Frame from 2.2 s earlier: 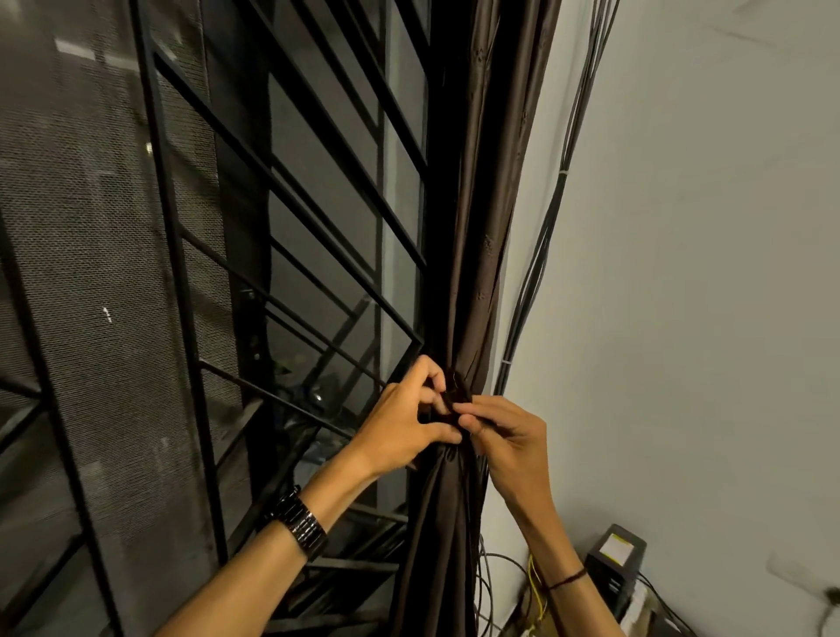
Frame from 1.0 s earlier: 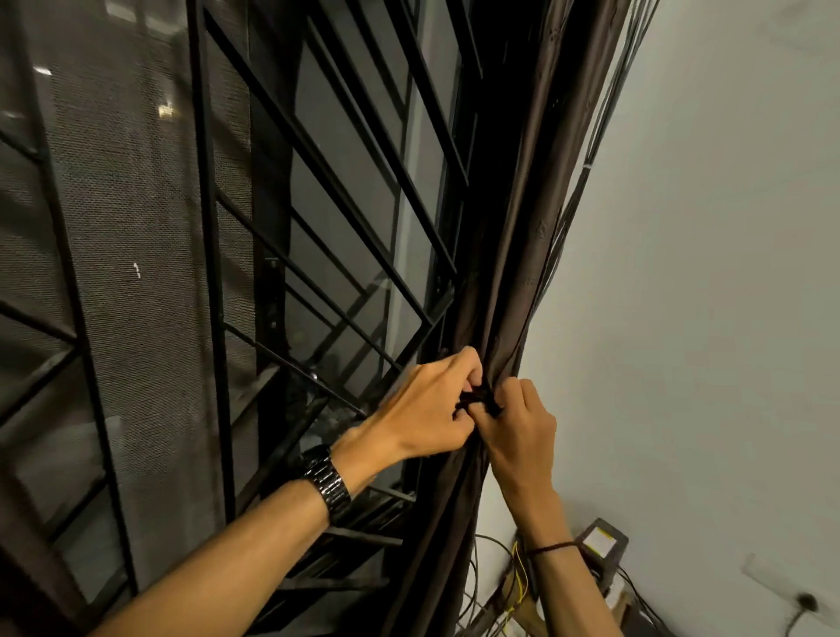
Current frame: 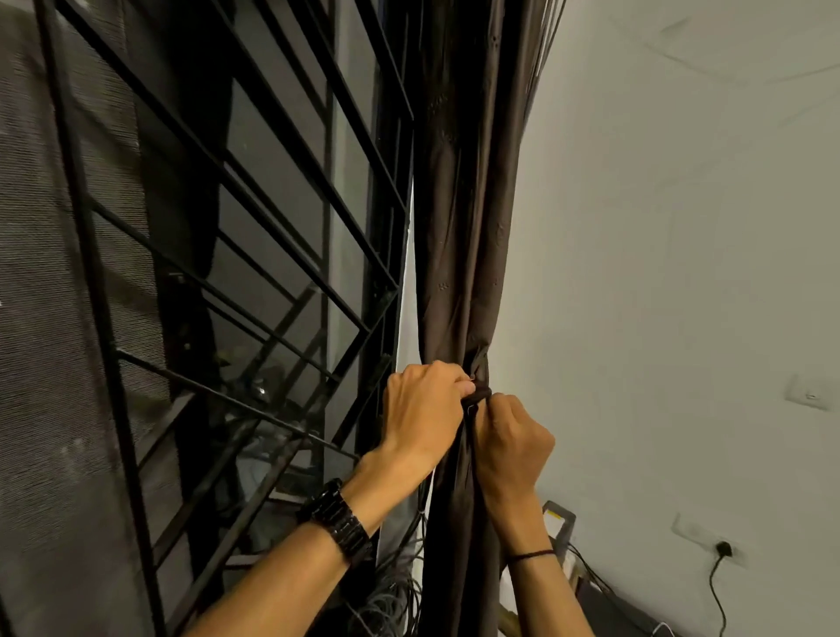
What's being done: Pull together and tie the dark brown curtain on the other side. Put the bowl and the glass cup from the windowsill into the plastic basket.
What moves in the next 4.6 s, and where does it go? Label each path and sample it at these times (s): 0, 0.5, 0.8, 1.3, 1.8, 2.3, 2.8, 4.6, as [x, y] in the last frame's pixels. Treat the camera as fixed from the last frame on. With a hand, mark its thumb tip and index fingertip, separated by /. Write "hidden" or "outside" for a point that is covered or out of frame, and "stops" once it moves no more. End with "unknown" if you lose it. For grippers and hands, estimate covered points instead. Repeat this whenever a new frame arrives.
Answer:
dark brown curtain: [458, 315] [451, 320] [436, 345] outside outside outside outside hidden
dark brown curtain tie-back strap: [478, 393] [465, 391] [434, 402] hidden hidden hidden hidden hidden
left hand: [466, 370]/[467, 375] [437, 372]/[431, 384] [385, 372]/[380, 387] [306, 406]/[296, 351] outside unknown
right hand: [501, 392]/[494, 426] [472, 390]/[484, 417] [461, 422]/[482, 447] [324, 425]/[336, 377] outside/[116, 577] unknown

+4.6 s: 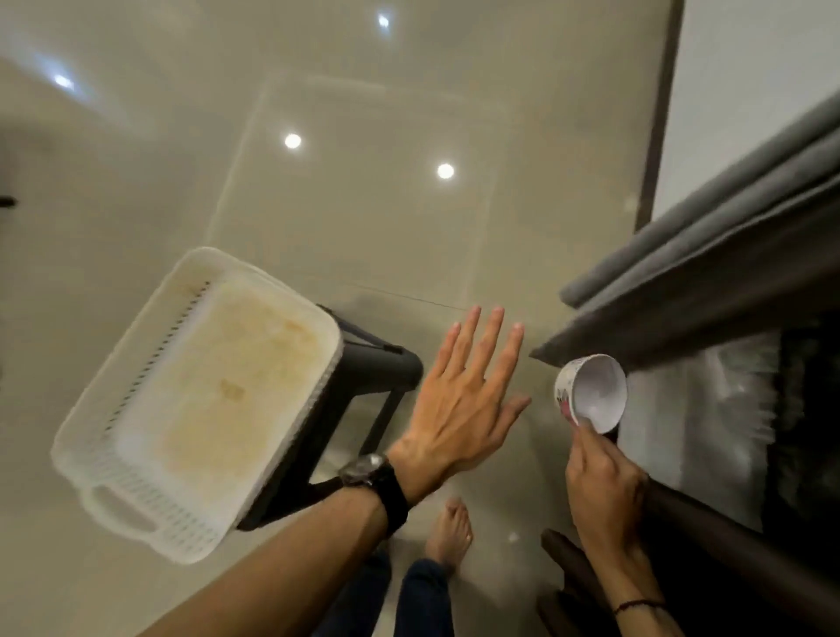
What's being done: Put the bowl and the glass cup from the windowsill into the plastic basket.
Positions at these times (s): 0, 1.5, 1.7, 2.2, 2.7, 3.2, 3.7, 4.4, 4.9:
small white bowl: [592, 393] [246, 348] stops
clear glass cup: hidden hidden hidden [758, 407] [743, 408] [454, 331] [140, 413] [184, 413] [184, 413]
left hand: [524, 392]/[508, 323] [420, 356]/[400, 272] [614, 395]/[626, 305] [694, 417]/[712, 352] [639, 407]/[648, 347] [387, 345]/[338, 251] [87, 469]/[15, 384] [161, 414]/[103, 327] [546, 364]/[529, 242]
right hand: [575, 412]/[552, 423] [441, 342]/[478, 292] [629, 376]/[687, 353] [730, 420]/[772, 420] [734, 443]/[732, 436] [473, 380]/[457, 356] [184, 454]/[166, 446] [204, 405]/[210, 381] [543, 317]/[582, 283]

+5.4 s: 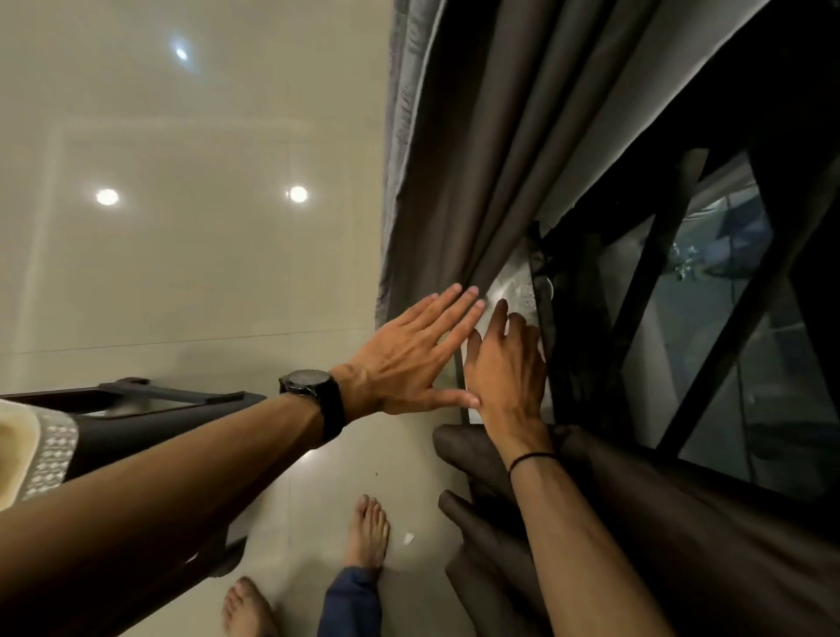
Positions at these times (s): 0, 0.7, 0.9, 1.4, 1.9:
clear glass cup: [521, 297] [518, 294] [515, 302] [185, 313] outside
left hand: [479, 400]/[478, 302] [474, 376]/[473, 292] [454, 381]/[449, 294] [101, 365]/[10, 272] outside
right hand: [474, 328]/[506, 301] [517, 313]/[520, 311] [506, 327]/[508, 333] [155, 357]/[182, 347] outside

